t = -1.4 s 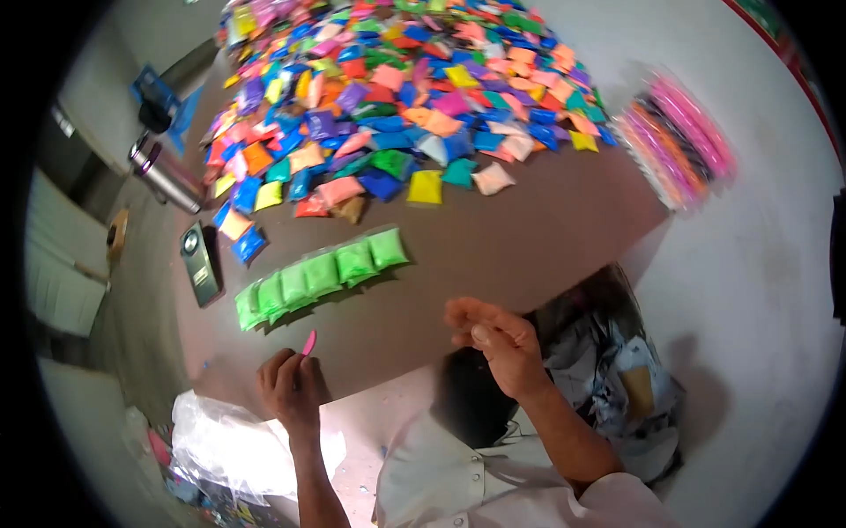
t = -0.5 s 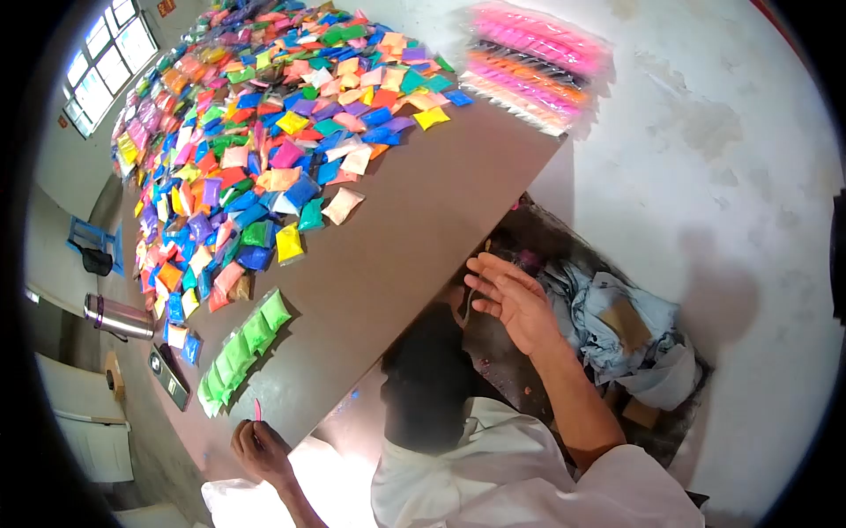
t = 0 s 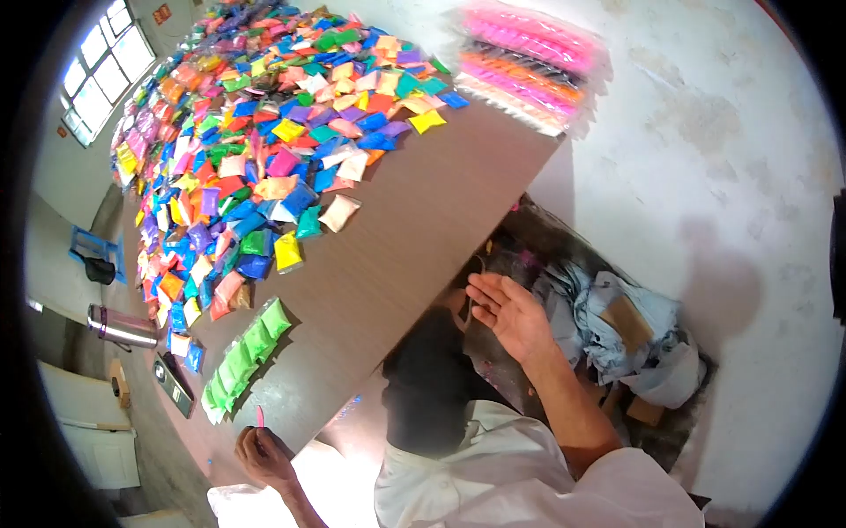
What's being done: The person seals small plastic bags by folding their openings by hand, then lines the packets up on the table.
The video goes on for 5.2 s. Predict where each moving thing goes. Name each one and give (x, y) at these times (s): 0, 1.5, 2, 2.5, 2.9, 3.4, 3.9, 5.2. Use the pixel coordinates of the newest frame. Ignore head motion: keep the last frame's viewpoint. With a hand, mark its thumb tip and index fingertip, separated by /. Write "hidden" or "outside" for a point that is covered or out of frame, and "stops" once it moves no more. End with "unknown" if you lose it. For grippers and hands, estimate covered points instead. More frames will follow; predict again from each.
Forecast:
light green packet: hidden (202, 125) (202, 125) (202, 125) (202, 125) (202, 125) (202, 125) (212, 110)
left hand: (258, 432)/(256, 432) (258, 434)/(254, 432) (255, 431)/(250, 430) (253, 431)/(249, 430) (252, 431)/(248, 431) (247, 439)/(246, 439) (181, 255)/(177, 256) (216, 117)/(210, 109)
right hand: (507, 281)/(482, 275) (395, 258)/(386, 253) (395, 260)/(387, 252) (395, 257)/(391, 252) (395, 258)/(391, 254) (396, 259)/(390, 254) (395, 256)/(391, 254) (397, 253)/(388, 246)

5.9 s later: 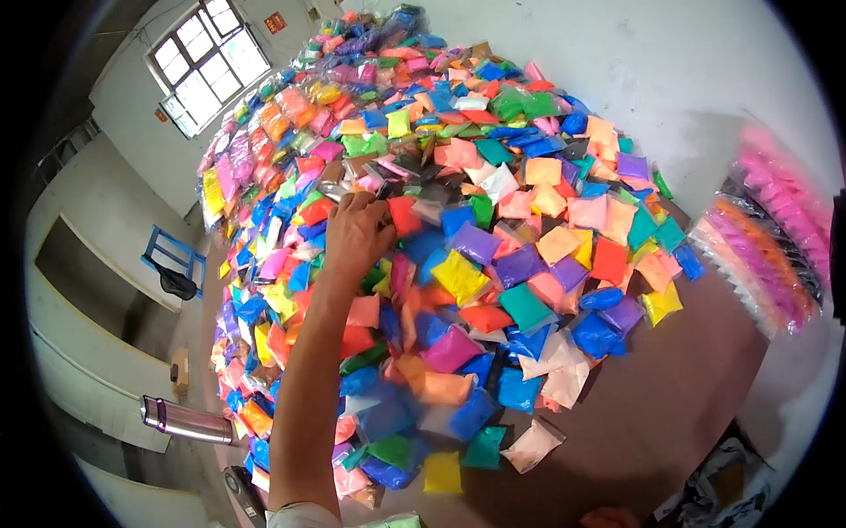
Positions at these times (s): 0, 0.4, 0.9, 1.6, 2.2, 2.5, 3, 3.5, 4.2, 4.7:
light green packet: hidden hidden (360, 300) outside outside outside outside outside outside outside
left hand: (387, 223)/(384, 207) (389, 217)/(382, 205) (339, 305)/(339, 294) outside outside outside outside outside outside outside
right hand: (592, 525)/(586, 519) (592, 527)/(587, 522) outside/(595, 518) outside outside outside outside outside stops

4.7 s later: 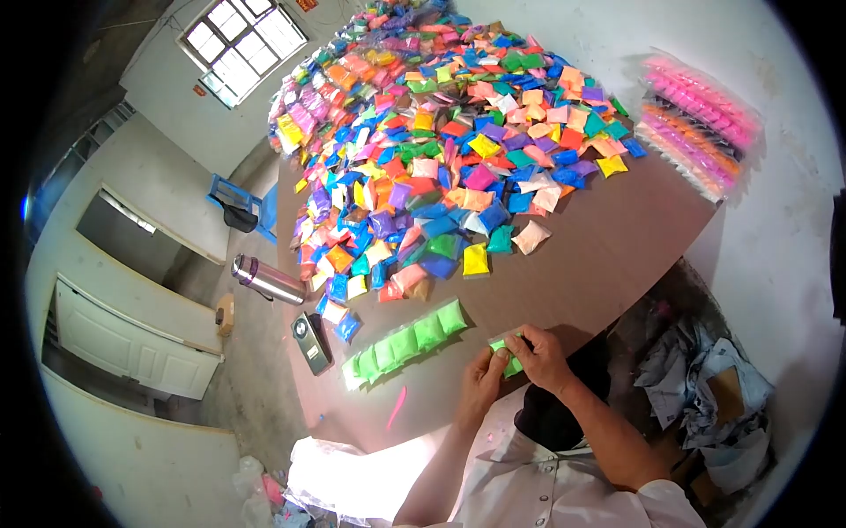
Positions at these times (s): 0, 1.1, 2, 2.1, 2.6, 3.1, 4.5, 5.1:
light green packet: (506, 355) (507, 354) (501, 351) (503, 349) (506, 344) (503, 347) (523, 381) (516, 434)
left hand: (502, 350)/(505, 362) (504, 348)/(509, 354) (498, 349)/(508, 351) (500, 349)/(511, 351) (505, 353)/(511, 358) (503, 352)/(508, 349) (504, 380)/(506, 377) (500, 425)/(503, 423)
right hand: (507, 339)/(510, 341) (510, 340)/(513, 342) (508, 344)/(511, 341) (510, 343)/(512, 341) (513, 338)/(513, 336) (512, 343)/(512, 338) (514, 392)/(519, 377) (520, 434)/(521, 429)

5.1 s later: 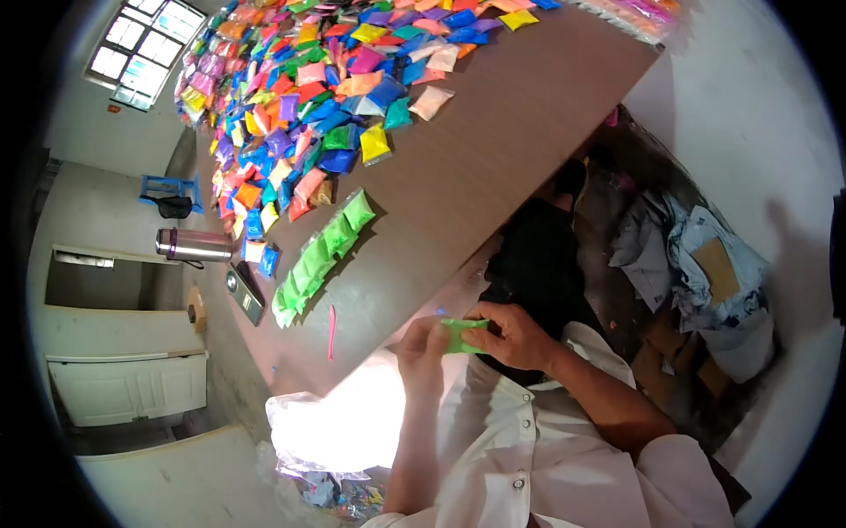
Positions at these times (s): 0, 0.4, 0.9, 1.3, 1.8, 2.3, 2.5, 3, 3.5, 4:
light green packet: (463, 335) (463, 331) (462, 323) (469, 320) (475, 325) (481, 321) (484, 314) (485, 313) (473, 315) (478, 316)
left hand: (441, 327)/(445, 325) (444, 328)/(450, 342) (451, 321)/(453, 330) (458, 320)/(460, 315) (459, 313)/(463, 324) (459, 310)/(467, 321) (481, 317)/(482, 321) (474, 321)/(473, 318) (471, 324)/(470, 313) (490, 326)/(486, 319)
right hand: (464, 334)/(467, 329) (465, 338)/(463, 331) (469, 331)/(466, 321) (477, 326)/(475, 314) (482, 321)/(480, 320) (490, 317)/(485, 317) (490, 315)/(484, 311) (493, 313)/(485, 312) (486, 311)/(479, 311) (485, 312)/(479, 309)

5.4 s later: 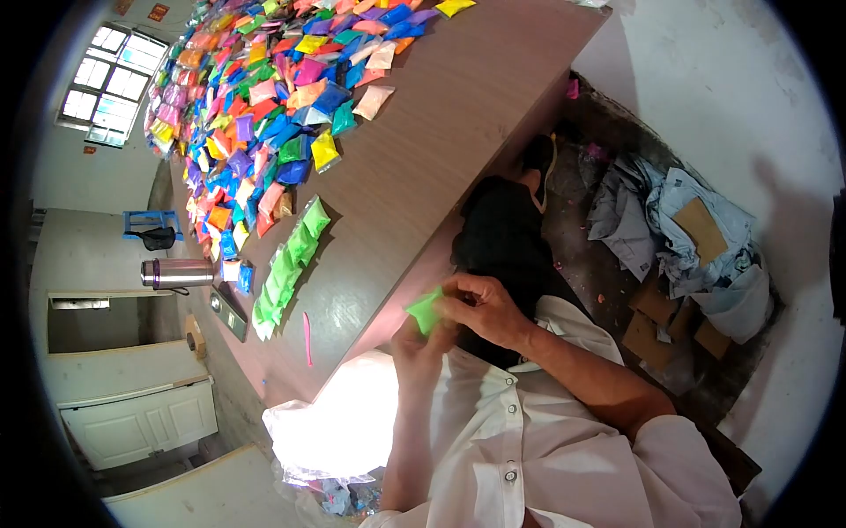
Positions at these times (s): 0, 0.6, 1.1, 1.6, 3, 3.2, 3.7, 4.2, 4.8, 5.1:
light green packet: (426, 310) (432, 313) (438, 320) (440, 323) (436, 307) (435, 312) (438, 319) (434, 326) (420, 341) (403, 344)
left hand: (449, 316)/(448, 312) (432, 318)/(434, 309) (425, 316)/(427, 319) (421, 313)/(427, 316) (431, 315)/(434, 319) (426, 315)/(429, 319) (428, 315)/(431, 321) (424, 323)/(424, 320) (401, 336)/(402, 334) (382, 341)/(388, 340)
right hand: (437, 302)/(432, 298) (438, 304)/(431, 300) (441, 308)/(436, 306) (439, 314)/(434, 309) (440, 306)/(438, 303) (439, 309)/(439, 309) (439, 311)/(438, 308) (434, 317)/(434, 315) (422, 350)/(416, 333) (408, 354)/(404, 341)

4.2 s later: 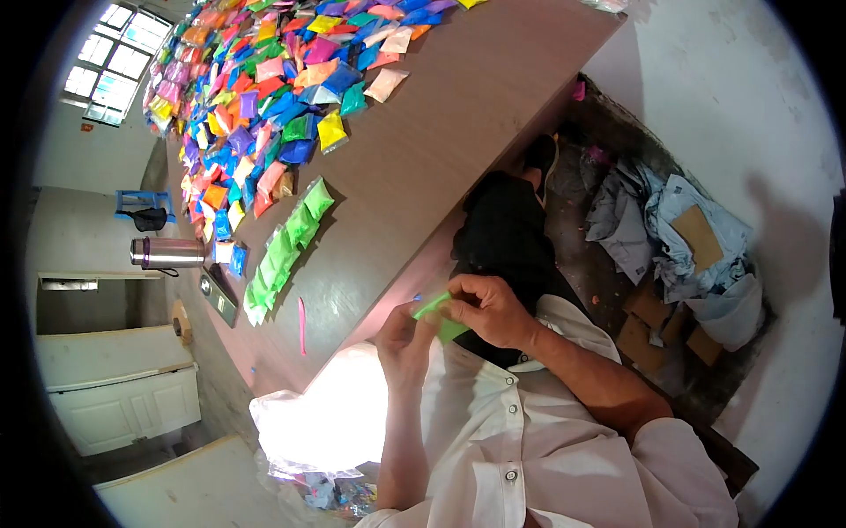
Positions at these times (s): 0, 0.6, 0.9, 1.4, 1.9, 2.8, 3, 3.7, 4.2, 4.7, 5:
pink plastic tool: (301, 325) (301, 325) (301, 325) (301, 325) (302, 322) (360, 320) (364, 301) (382, 277) (396, 259) (392, 258) (397, 252)
light green packet: (440, 315) (424, 330) (406, 334) (396, 325) (380, 240) (385, 245) (390, 246) (393, 245) stops
left hand: (430, 312)/(429, 309) (404, 325)/(405, 323) (384, 329)/(390, 328) (367, 327)/(377, 328) (299, 328)/(291, 324) (352, 324)/(348, 322) (361, 305)/(355, 296) (371, 265)/(370, 263) (377, 265)/(379, 265) (375, 263)/(376, 262) (378, 255)/(379, 256)
right hand: (441, 306)/(441, 304) (426, 340)/(421, 322) (412, 344)/(407, 330) (403, 330)/(399, 317) (404, 251)/(387, 235) (416, 265)/(397, 254) (418, 266)/(399, 256) (419, 270)/(402, 258) stops

